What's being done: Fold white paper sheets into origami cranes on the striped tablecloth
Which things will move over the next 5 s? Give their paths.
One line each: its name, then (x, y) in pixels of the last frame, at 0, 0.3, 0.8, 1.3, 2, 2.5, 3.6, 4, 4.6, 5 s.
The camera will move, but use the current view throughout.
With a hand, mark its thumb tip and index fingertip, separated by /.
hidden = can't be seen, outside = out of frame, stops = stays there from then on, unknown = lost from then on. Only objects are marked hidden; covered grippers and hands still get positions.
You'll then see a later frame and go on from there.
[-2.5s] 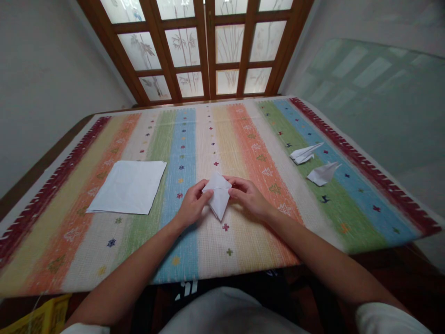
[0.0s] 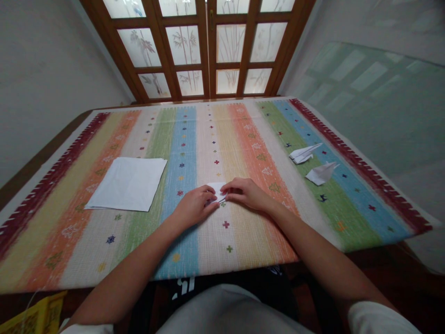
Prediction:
left hand: (219, 204)/(219, 204) (217, 200)/(216, 206) (209, 202)/(208, 204) (210, 200)/(207, 202) (206, 202)/(205, 209) (205, 202)/(209, 201) (212, 199)/(213, 200) (211, 200)/(212, 199) (208, 200)/(209, 203) (206, 202)/(208, 204)
right hand: (225, 197)/(220, 195) (222, 192)/(218, 191) (221, 192)/(220, 194) (227, 194)/(223, 189) (226, 193)/(213, 187) (225, 195)/(215, 197) (221, 196)/(216, 194) stops

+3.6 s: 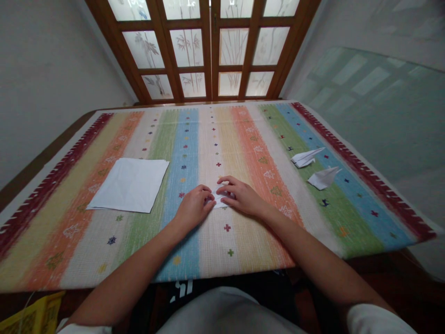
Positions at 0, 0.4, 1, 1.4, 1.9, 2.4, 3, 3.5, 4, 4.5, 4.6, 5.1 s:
left hand: (213, 202)/(214, 202) (212, 203)/(213, 202) (209, 202)/(210, 205) (207, 205)/(209, 207) (203, 204)/(205, 207) (201, 205)/(205, 208) (215, 202)/(213, 202) (215, 204)/(217, 204) (214, 205)/(215, 200) (211, 201)/(217, 204) (213, 204)/(218, 202) (212, 204)/(212, 206)
right hand: (222, 199)/(217, 197) (223, 195)/(218, 196) (222, 196)/(220, 198) (225, 196)/(220, 197) (225, 197)/(220, 197) (225, 197)/(220, 197) (227, 197)/(223, 194) (230, 200)/(223, 193) (229, 201)/(224, 200) (223, 209)/(225, 204) (223, 209)/(226, 206) (227, 199)/(227, 200)

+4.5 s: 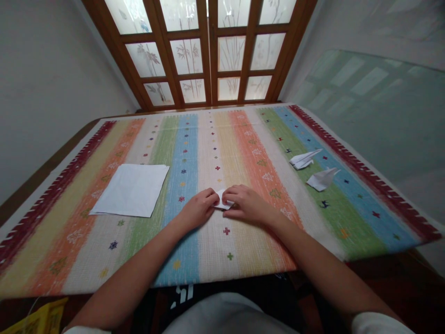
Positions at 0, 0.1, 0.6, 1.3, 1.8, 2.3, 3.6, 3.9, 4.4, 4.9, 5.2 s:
left hand: (211, 205)/(216, 207) (212, 208)/(217, 206) (211, 208)/(211, 210) (210, 206)/(204, 209) (210, 206)/(209, 207) (210, 207)/(209, 209) (210, 205)/(212, 201) (211, 204)/(213, 205) (211, 205)/(215, 207) (211, 206)/(215, 209) (213, 208)/(217, 204)
right hand: (223, 212)/(225, 208) (223, 213)/(225, 210) (226, 203)/(226, 204) (226, 205)/(221, 208) (224, 203)/(220, 197) (224, 202)/(216, 191) (223, 202)/(219, 200) (223, 203)/(222, 204) (221, 203)/(218, 204) (224, 202)/(219, 202) (226, 208)/(220, 202)

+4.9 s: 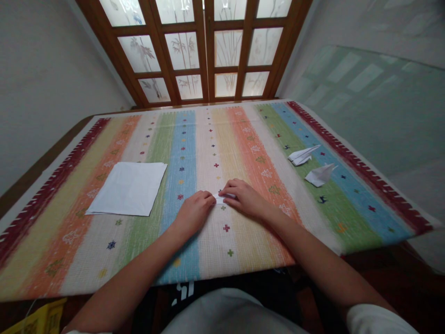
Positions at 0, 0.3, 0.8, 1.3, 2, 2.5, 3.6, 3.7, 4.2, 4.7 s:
left hand: (210, 203)/(214, 206) (212, 205)/(216, 201) (212, 199)/(214, 199) (213, 195)/(213, 189) (214, 195)/(213, 187) (212, 192)/(211, 181) (217, 196)/(216, 193) (218, 198)/(220, 194) (220, 202)/(219, 203) (217, 201)/(215, 199)
right hand: (224, 199)/(219, 199) (225, 205)/(220, 199) (226, 193)/(225, 193) (224, 202)/(223, 185) (228, 194)/(231, 175) (227, 194)/(226, 187) (225, 192)/(223, 191) stops

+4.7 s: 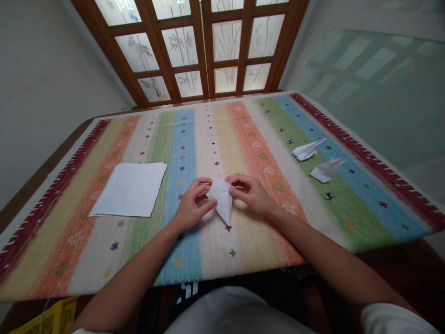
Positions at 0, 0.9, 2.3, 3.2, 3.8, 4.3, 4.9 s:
partly folded white origami paper: (222, 199) (219, 204) (218, 201) (219, 196) (218, 195) (216, 189) (214, 187)
left hand: (218, 200)/(216, 198) (211, 198)/(216, 196) (212, 195)/(216, 196) (212, 193)/(212, 192) (218, 195)/(222, 189) (214, 189)/(219, 192) (218, 194)/(217, 190)
right hand: (227, 191)/(226, 190) (224, 208)/(221, 201) (224, 199)/(221, 191) (227, 192)/(227, 176) (223, 201)/(224, 192) (218, 222)/(216, 197) (220, 214)/(219, 200)

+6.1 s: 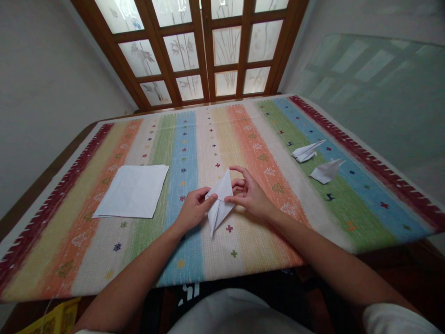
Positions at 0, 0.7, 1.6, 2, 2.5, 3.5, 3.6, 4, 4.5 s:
partly folded white origami paper: (221, 201) (220, 197) (220, 200) (219, 196) (220, 199) (219, 198) (219, 198) (217, 196) (219, 192)
left hand: (219, 195)/(219, 200) (220, 200)/(211, 188) (228, 209)/(219, 193) (216, 195)/(220, 192) (220, 199)/(224, 197) (211, 195)/(216, 191) (210, 195)/(217, 191) (215, 200)/(221, 200) (218, 205)/(218, 204)
right hand: (224, 202)/(228, 171) (227, 191)/(230, 189) (221, 202)/(221, 196) (226, 193)/(225, 192) (227, 193)/(224, 192) (230, 200)/(222, 198) (229, 200)/(224, 198) (225, 202)/(221, 206) (222, 199)/(222, 198)

